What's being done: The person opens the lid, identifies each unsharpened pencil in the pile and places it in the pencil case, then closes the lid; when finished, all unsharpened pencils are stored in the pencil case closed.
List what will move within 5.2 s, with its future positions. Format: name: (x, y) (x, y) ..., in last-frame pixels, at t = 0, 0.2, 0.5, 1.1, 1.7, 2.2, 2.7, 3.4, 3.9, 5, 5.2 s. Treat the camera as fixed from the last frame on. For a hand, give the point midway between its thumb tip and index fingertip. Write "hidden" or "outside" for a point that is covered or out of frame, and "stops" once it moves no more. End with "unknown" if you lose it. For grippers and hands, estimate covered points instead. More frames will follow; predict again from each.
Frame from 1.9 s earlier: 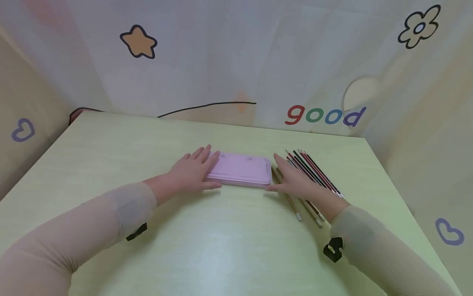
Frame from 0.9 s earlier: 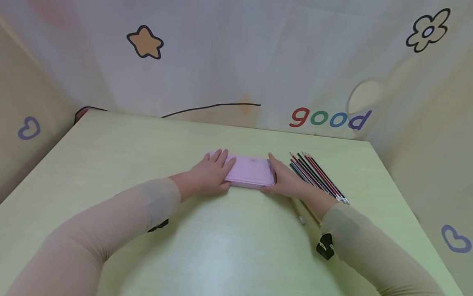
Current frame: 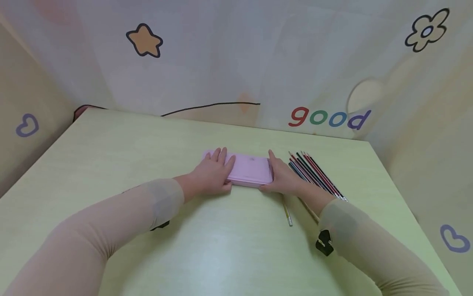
pink pencil case: (239, 169) (238, 170) (238, 170) (238, 169) (240, 168) (242, 165) (243, 163) (243, 157) stops
left hand: (237, 168) (236, 168) (236, 168) (236, 168) (219, 167) (217, 153) (213, 139) (209, 133) unknown
right hand: (264, 167) (263, 167) (263, 168) (264, 168) (267, 166) (271, 163) (269, 166) (272, 166) (271, 167) (309, 179) (319, 180)

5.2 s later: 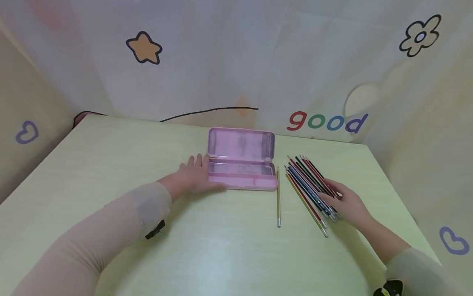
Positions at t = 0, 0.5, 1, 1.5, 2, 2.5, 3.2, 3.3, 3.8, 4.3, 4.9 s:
dark blue unsharpened pencil: hidden hidden (322, 180) (321, 180) (319, 178) (322, 174) (305, 165) (299, 166) (280, 165) (258, 163) (248, 164)
right hand: (318, 184) (334, 191) (336, 199) (331, 199) (333, 197) (341, 189) (331, 178) (327, 178) (308, 171) (288, 166) (278, 162)

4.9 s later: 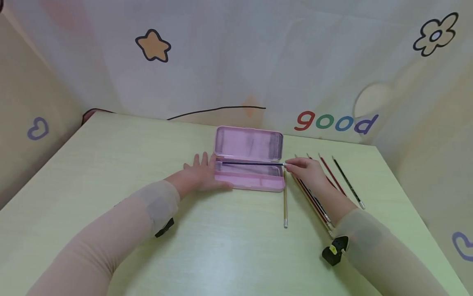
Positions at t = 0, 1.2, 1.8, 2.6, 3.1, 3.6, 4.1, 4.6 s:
dark blue unsharpened pencil: (255, 164) (248, 171) stops
black patterned unsharpened pencil: hidden hidden hidden (325, 189) (325, 189) (323, 189) (323, 183) (328, 172)
right hand: (285, 162) (279, 164) (296, 164) (333, 188) (342, 205) (337, 207) (339, 201) (353, 180)

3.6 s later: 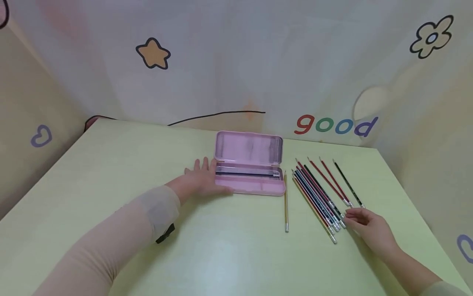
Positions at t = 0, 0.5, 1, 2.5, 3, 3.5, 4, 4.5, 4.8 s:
black patterned unsharpened pencil: (324, 192) (324, 186) (328, 174) (265, 170) (255, 168) (249, 169) stops
right hand: (338, 210) (341, 204) (354, 183) (298, 170) (287, 164) (279, 164) stops

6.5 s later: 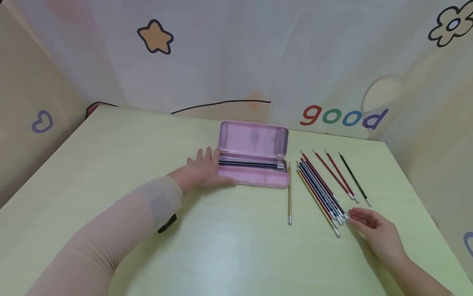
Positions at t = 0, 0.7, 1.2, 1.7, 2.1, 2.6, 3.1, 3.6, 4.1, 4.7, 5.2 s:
black and silver striped pencil: (324, 188) (328, 184) (331, 169) (303, 169) (288, 164) (271, 160) (259, 157) (253, 159) (252, 159) (252, 164) (252, 164)
right hand: (343, 209) (346, 204) (358, 184) (334, 177) (320, 169) (304, 160) (292, 157) (284, 156) (283, 156) (285, 156) (296, 158)

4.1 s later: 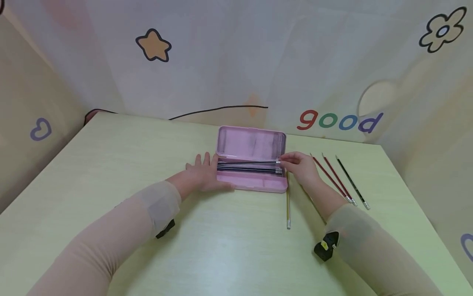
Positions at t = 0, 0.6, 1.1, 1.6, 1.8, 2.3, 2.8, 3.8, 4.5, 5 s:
red and silver striped pencil: hidden hidden hidden (319, 193) (319, 193) (319, 193) (319, 193) (320, 192) (334, 179) (316, 170)
right hand: (280, 159) (282, 160) (293, 161) (311, 166) (319, 171) (331, 184) (339, 205) (335, 212) (358, 186) (347, 177)

